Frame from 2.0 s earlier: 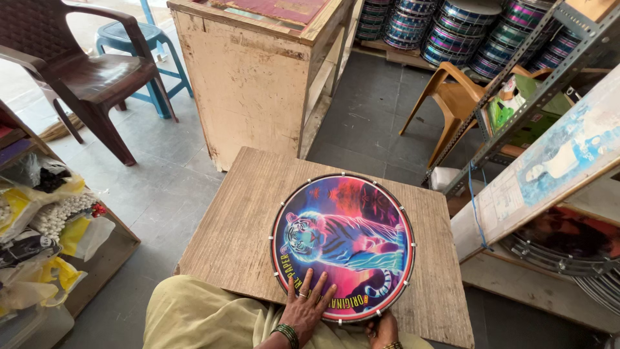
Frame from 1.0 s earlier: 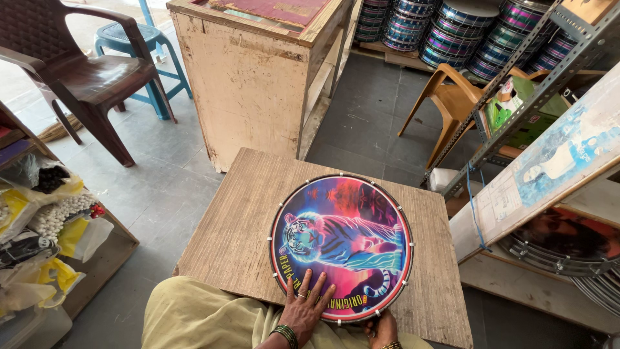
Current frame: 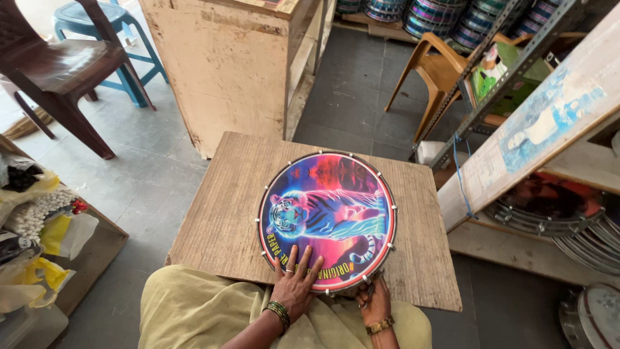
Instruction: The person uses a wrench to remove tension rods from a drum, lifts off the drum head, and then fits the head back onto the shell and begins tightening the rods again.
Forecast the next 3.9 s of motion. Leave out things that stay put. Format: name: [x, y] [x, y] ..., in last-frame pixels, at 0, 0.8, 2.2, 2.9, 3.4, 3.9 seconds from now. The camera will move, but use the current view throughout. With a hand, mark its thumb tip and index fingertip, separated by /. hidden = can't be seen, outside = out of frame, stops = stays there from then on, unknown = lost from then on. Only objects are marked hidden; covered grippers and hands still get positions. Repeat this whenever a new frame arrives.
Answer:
steel drum with tiger-print head: [326, 223] [322, 248] [314, 232] [316, 230] [322, 235] [319, 237]
silver open-ended wrench: hidden [400, 241] [404, 216] [354, 192] [363, 213] [342, 241]
metal tension rod: hidden hidden [313, 214] [319, 218] [331, 233] [327, 220]
left hand: [316, 293]/[322, 256] [329, 282]/[313, 237] [304, 221]/[306, 208] [312, 220]/[314, 211] [325, 234]/[327, 224] [320, 221]/[319, 212]
right hand: [376, 273]/[370, 274] [386, 247]/[389, 226] [408, 199]/[399, 190] [355, 168]/[354, 165] [362, 194]/[364, 180] [325, 272]/[330, 271]

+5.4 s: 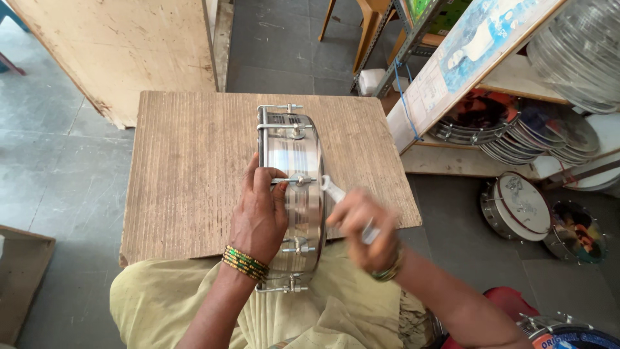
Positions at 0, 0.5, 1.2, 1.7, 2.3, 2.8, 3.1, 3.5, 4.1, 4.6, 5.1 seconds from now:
steel drum with tiger-print head: [293, 199] [298, 198] [297, 197] [298, 198] [300, 200] [298, 207] [296, 209] [298, 210] [295, 210] [298, 212] [294, 206]
silver open-ended wrench: [349, 207] [321, 142] [355, 161] [330, 160] [337, 203] [346, 209] stops
right hand: [344, 218]/[349, 216] [315, 112]/[308, 116] [365, 152]/[360, 140] [323, 145]/[314, 137] [344, 208]/[338, 202] [356, 177]/[353, 161] [320, 191]/[311, 173] [321, 193]/[319, 177] [308, 188]/[312, 155] [305, 197]/[315, 159] [311, 208]/[317, 171]

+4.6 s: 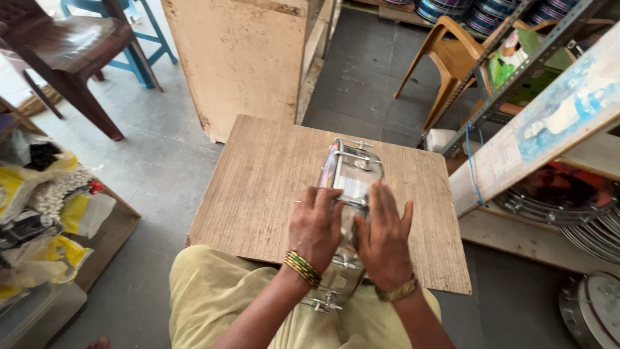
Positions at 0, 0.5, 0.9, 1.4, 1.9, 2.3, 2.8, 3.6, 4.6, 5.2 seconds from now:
steel drum with tiger-print head: [349, 226] [347, 219] [349, 218] [351, 216] [347, 217] [349, 219] [347, 218] [352, 215] [346, 224] [335, 243]
metal tension rod: [351, 202] [348, 198] [346, 198] [349, 198] [383, 197] [372, 177] [411, 195] [407, 231] stops
left hand: [340, 202]/[337, 190] [335, 201]/[333, 191] [338, 203]/[323, 189] [331, 203]/[325, 186] [329, 220]/[349, 187] [328, 225]/[352, 193] [343, 206]/[338, 170] [353, 170]/[355, 148] [345, 174]/[341, 164] [348, 198]/[335, 189]
right hand: [358, 214]/[373, 183] [361, 226]/[373, 193] [370, 209]/[371, 193] [370, 207]/[371, 193] [398, 199]/[400, 190] [378, 170]/[377, 152] [409, 184]/[408, 170] [407, 247]/[412, 241] [390, 253]/[390, 250] [347, 280]/[336, 283]

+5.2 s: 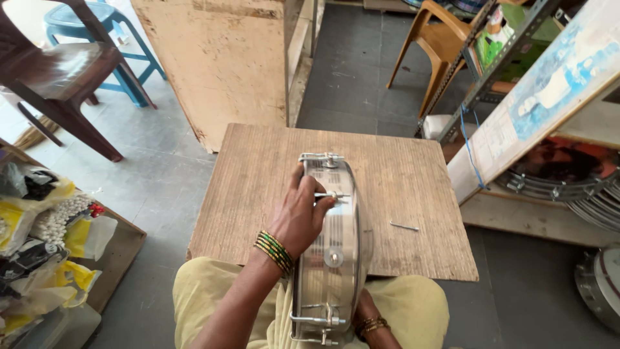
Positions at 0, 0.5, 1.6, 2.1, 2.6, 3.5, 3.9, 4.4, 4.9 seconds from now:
steel drum with tiger-print head: [329, 246] [336, 218] [343, 212] [341, 209] [345, 216] [361, 225] [361, 221] [361, 218] [366, 222]
silver open-ended wrench: hidden hidden [382, 169] [355, 160] [356, 197] [429, 225] [398, 185] [387, 189] [400, 236]
left hand: [330, 201]/[317, 193] [327, 209]/[318, 203] [341, 201]/[340, 193] [341, 200]/[339, 193] [350, 207]/[348, 199] [368, 212]/[363, 207] [367, 213]/[363, 207] [365, 215]/[363, 208] [375, 209]/[370, 203]
right hand: [349, 283]/[338, 286] [352, 242]/[342, 241] [396, 151]/[399, 136] [363, 145]/[366, 135] [370, 195]/[376, 182] [450, 214]/[456, 204] [405, 158]/[401, 155] [401, 187]/[404, 176] [397, 241]/[405, 237]

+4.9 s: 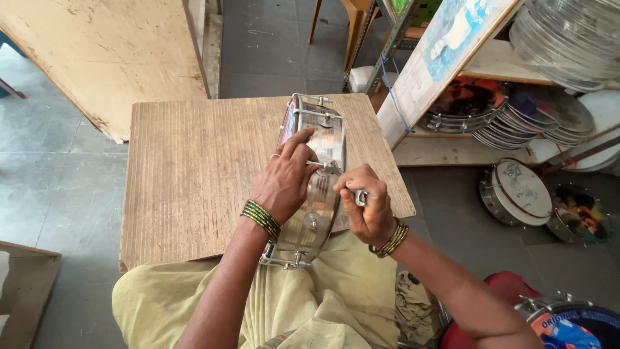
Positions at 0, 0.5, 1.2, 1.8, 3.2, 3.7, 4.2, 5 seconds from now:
steel drum with tiger-print head: [310, 181] [305, 173] [299, 174] [301, 178] [310, 182] [305, 180] [307, 185] [300, 188]
silver open-ended wrench: [350, 186] [353, 128] [316, 124] [355, 122] [338, 134] [326, 189] [331, 144] [359, 182]
left hand: [316, 166]/[310, 161] [301, 159]/[297, 154] [301, 159]/[296, 153] [300, 159]/[296, 156] [310, 172]/[306, 165] [308, 164]/[302, 157] [301, 185]/[298, 176] [297, 186]/[293, 179]
right hand: [343, 193]/[350, 188] [362, 105]/[360, 97] [308, 102]/[305, 100] [366, 112]/[367, 104] [333, 103]/[328, 106] [320, 222]/[319, 222] [328, 111]/[321, 113] [363, 182]/[366, 177]

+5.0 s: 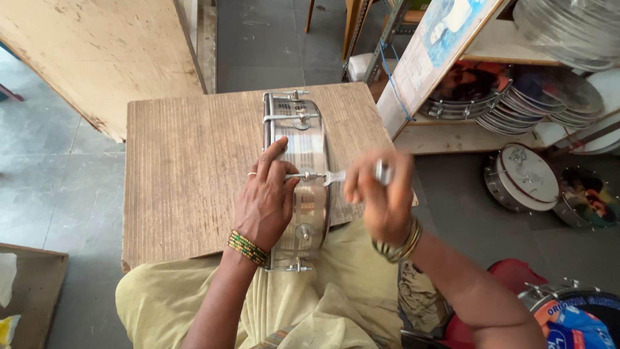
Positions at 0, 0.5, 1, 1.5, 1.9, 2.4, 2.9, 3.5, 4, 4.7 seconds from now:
steel drum with tiger-print head: [296, 181] [300, 183] [297, 182] [293, 181] [295, 178] [285, 181] [287, 184] [283, 187] [285, 181] [292, 182]
silver open-ended wrench: [356, 174] [316, 140] [309, 207] [320, 139] [331, 168] [337, 186] [334, 196] hidden hidden hidden
left hand: [293, 180]/[289, 173] [295, 186]/[293, 179] [293, 180]/[288, 172] [285, 184]/[282, 176] [290, 182]/[286, 172] [279, 170]/[273, 162] [278, 161]/[272, 157] [279, 159]/[273, 152] [283, 157]/[275, 150] [288, 158]/[283, 151]
right hand: [360, 173]/[363, 168] [306, 109]/[301, 110] [304, 243]/[296, 246] [316, 104]/[307, 105] [309, 205]/[305, 201] [341, 187]/[338, 185] [349, 159]/[349, 152] [301, 157]/[297, 143] [324, 173]/[310, 143] [313, 158]/[304, 141]

